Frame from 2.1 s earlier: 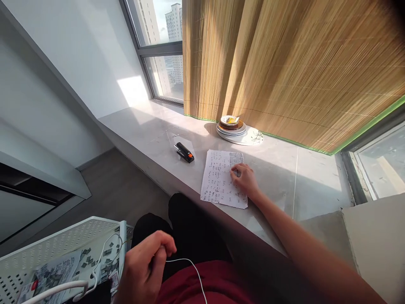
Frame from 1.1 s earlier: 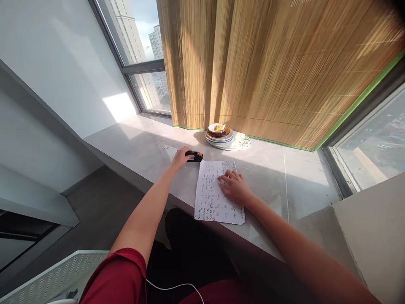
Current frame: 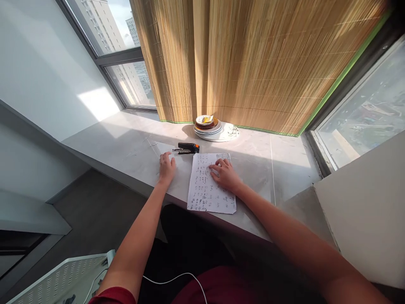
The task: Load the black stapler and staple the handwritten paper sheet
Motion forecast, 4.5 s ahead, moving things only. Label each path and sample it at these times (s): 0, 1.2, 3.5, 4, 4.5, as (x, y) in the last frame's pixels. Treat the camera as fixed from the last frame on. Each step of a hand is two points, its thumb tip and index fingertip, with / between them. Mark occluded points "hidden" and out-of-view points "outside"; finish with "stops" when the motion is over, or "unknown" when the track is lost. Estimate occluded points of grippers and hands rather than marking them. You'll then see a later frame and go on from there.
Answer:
left hand: (174, 159)/(173, 154) (73, 290)/(76, 280) unknown

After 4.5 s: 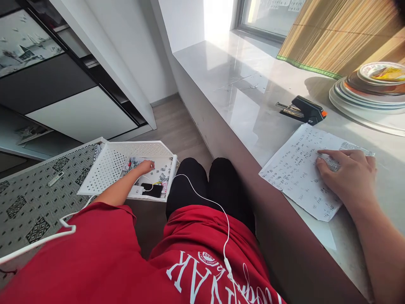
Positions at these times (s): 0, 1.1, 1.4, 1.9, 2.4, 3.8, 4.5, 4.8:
left hand: (155, 171)/(154, 169) (161, 164)/(160, 165) (166, 171)/(163, 169) (167, 169)/(162, 169) (166, 165)/(165, 165) (191, 141)/(192, 143) (264, 105)/(264, 109) (265, 110)/(270, 109)
right hand: (319, 158)/(318, 152) (320, 157)/(317, 152) (319, 157)/(316, 152) (319, 157)/(317, 152) (319, 158)/(317, 152) (319, 157)/(317, 151) (323, 154)/(317, 148) (330, 151)/(320, 157)

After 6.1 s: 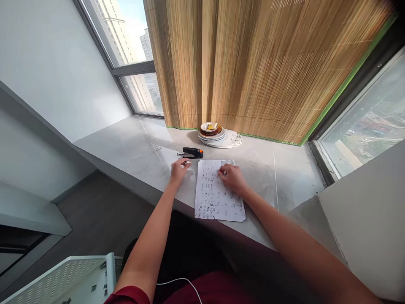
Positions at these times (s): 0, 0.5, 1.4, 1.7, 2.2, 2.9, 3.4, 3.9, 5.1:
black stapler with orange button: (192, 153) (191, 153) (218, 163) (215, 166) (216, 165) (222, 167) (224, 162) (241, 163) (233, 165)
handwritten paper sheet: (218, 191) (218, 191) (218, 191) (218, 191) (218, 191) (218, 191) (217, 192) (213, 179) (212, 173)
left hand: (189, 163)/(190, 162) (202, 173)/(204, 173) (203, 161)/(203, 161) (208, 165)/(208, 164) (210, 168)/(209, 165) (210, 170)/(209, 162) (210, 171)/(209, 169) (213, 171)/(215, 168) (222, 185)/(229, 176)
right hand: (219, 171)/(219, 175) (194, 154)/(195, 146) (220, 165)/(216, 158) (219, 167)/(213, 161) (219, 167)/(214, 162) (224, 165)/(222, 161) (226, 160)/(226, 157) (244, 160)/(241, 156) (234, 165)/(227, 160)

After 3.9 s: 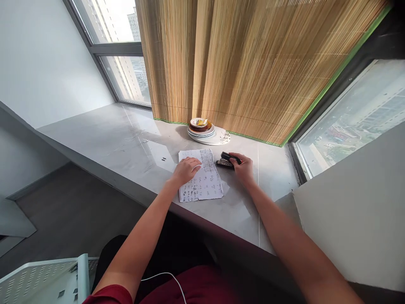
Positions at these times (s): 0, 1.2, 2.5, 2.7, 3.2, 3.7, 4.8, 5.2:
black stapler with orange button: (228, 160) (220, 162) (212, 164) (212, 164) (211, 164) (228, 161) (204, 165) (203, 166)
left hand: (200, 167)/(203, 164) (208, 181)/(216, 173) (205, 182)/(213, 174) (205, 182)/(213, 174) (205, 182)/(213, 174) (196, 162)/(202, 160) (183, 163)/(192, 162) (184, 165)/(192, 165)
right hand: (231, 157)/(229, 154) (221, 162)/(215, 157) (216, 164)/(208, 159) (215, 164)/(208, 159) (215, 165)/(207, 159) (229, 163)/(226, 155) (204, 167)/(201, 158) (204, 169)/(200, 160)

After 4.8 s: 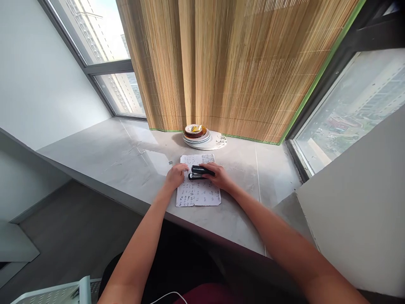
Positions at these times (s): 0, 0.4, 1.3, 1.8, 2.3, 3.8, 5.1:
left hand: (181, 172)/(190, 170) (182, 174)/(190, 173) (182, 166)/(189, 164) (172, 160)/(187, 161) (183, 167)/(188, 165) (187, 185)/(194, 177) (168, 162)/(168, 168)
right hand: (202, 175)/(198, 166) (201, 177)/(197, 168) (214, 172)/(213, 170) (203, 181)/(200, 172) (204, 177)/(194, 174) (186, 185)/(182, 181) (227, 160)/(226, 158)

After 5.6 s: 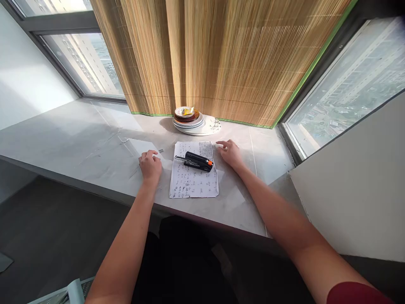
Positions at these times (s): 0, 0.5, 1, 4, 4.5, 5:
right hand: (220, 147)/(216, 144) (220, 148)/(216, 145) (220, 148)/(216, 144) (220, 154)/(219, 147) (202, 171)/(199, 158) (206, 177)/(203, 162)

